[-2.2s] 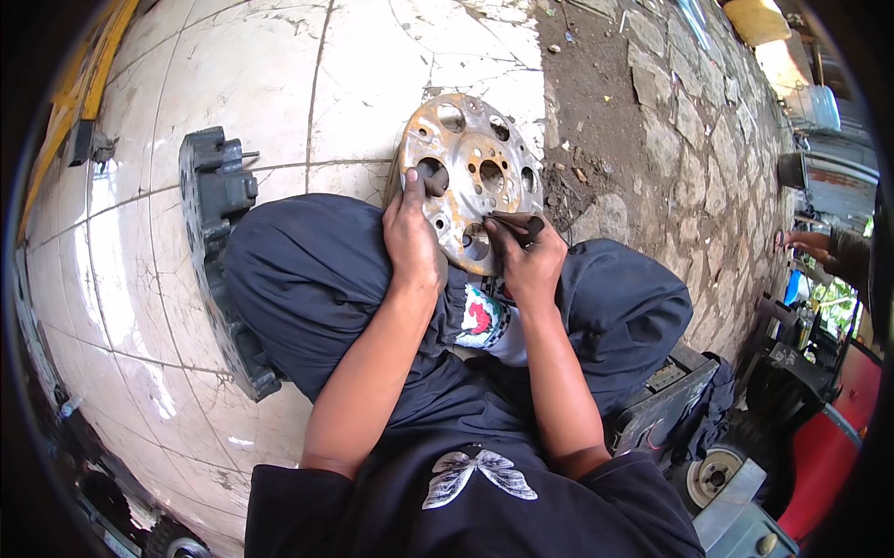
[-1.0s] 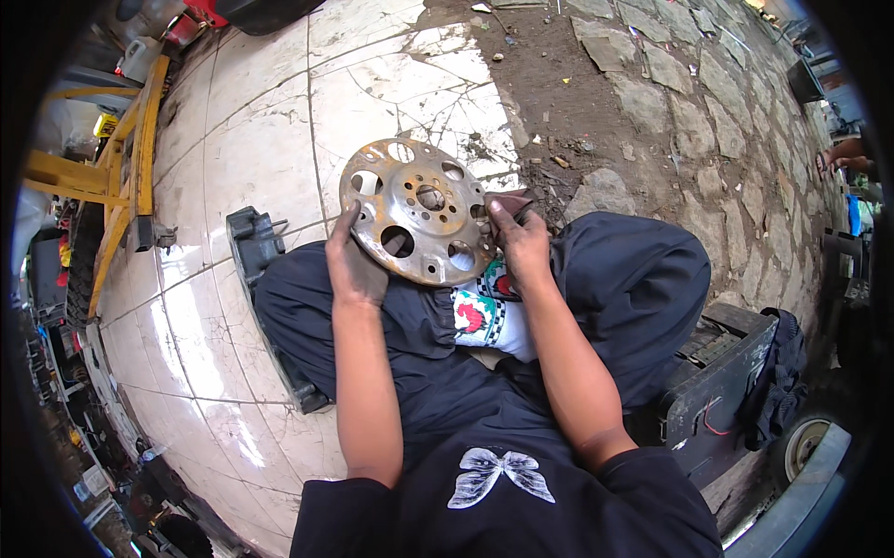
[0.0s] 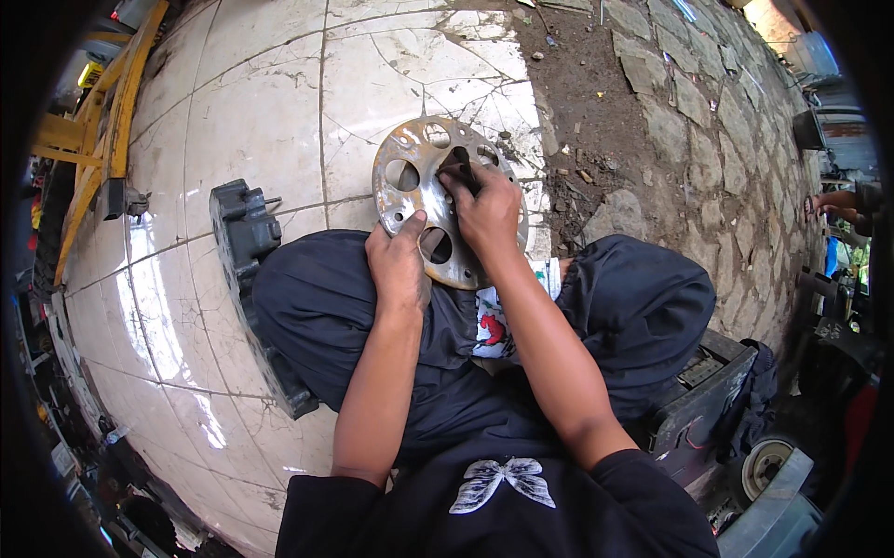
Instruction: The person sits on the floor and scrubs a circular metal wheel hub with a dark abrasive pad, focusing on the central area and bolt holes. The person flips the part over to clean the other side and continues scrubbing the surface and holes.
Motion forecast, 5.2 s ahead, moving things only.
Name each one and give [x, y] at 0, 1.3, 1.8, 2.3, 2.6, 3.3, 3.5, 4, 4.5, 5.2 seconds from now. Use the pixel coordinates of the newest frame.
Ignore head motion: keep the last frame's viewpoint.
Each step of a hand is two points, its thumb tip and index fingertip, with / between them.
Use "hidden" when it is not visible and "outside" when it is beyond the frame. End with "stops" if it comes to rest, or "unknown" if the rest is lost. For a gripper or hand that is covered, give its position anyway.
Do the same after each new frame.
circular metal wheel hub plate with holes: [447, 199] [449, 196] [441, 287] [305, 425] [234, 322] [393, 317] [405, 300] [402, 316] [392, 302] [391, 282]
dark abrasive pad: [458, 167] [498, 190] [636, 226] [785, 109] [731, 38] [648, 197] [569, 183] [508, 211] [529, 245] [466, 240]
left hand: [421, 212]/[421, 199] [414, 215]/[408, 192] [349, 369]/[341, 307] outside/[161, 469] [175, 488]/[130, 397] [293, 392]/[281, 329] [331, 386]/[321, 329] [366, 379]/[359, 361] [360, 377]/[367, 357] [374, 350]/[366, 275]
right hand: [450, 182]/[455, 171] [485, 190]/[487, 179] [625, 227]/[609, 203] [778, 136]/[704, 72] [709, 36]/outside [618, 196]/[596, 169] [541, 194]/[527, 177] [489, 220]/[486, 209] [503, 256]/[496, 246] [457, 258]/[462, 244]

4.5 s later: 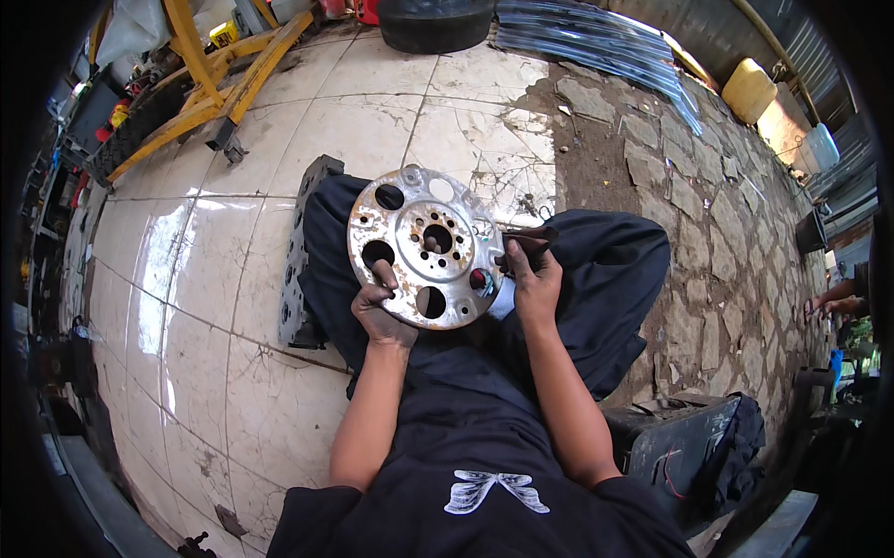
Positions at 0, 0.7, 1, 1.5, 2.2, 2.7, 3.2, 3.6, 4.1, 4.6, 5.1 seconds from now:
circular metal wheel hub plate with holes: [426, 248] [427, 247] [429, 244] [427, 248] [452, 283] stops
dark abrasive pad: [529, 244] [486, 244] [480, 256] [503, 264] [518, 260] [491, 271] [460, 269] [460, 284] [465, 258] [461, 281] [468, 270]
left hand: [381, 291]/[392, 282] [395, 290]/[410, 242] [392, 292]/[410, 252] [394, 307]/[411, 277] [396, 271]/[419, 282] [430, 293]/[430, 276] [431, 299]/[427, 287] [427, 302]/[427, 289] [429, 298]/[427, 285] [427, 302]/[423, 286] [431, 302]/[427, 274]
right hand: [509, 245]/[506, 244] [476, 255]/[482, 248] [473, 264]/[479, 257] [486, 270]/[489, 264] [502, 264]/[504, 263] [481, 284]/[486, 278] [453, 282]/[465, 273] [454, 290]/[464, 283] [455, 277]/[467, 270] [456, 288]/[465, 282] [461, 285]/[469, 278]

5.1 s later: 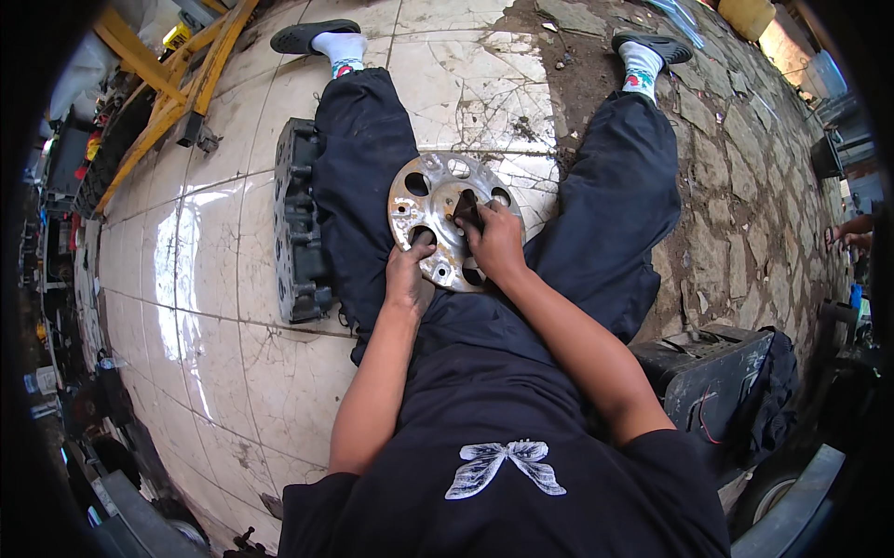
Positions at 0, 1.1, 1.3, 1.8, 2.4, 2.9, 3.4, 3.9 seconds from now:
dark abrasive pad: [467, 208] [468, 204] [465, 216] [464, 204] [464, 205] [462, 220] [449, 219] [449, 201]

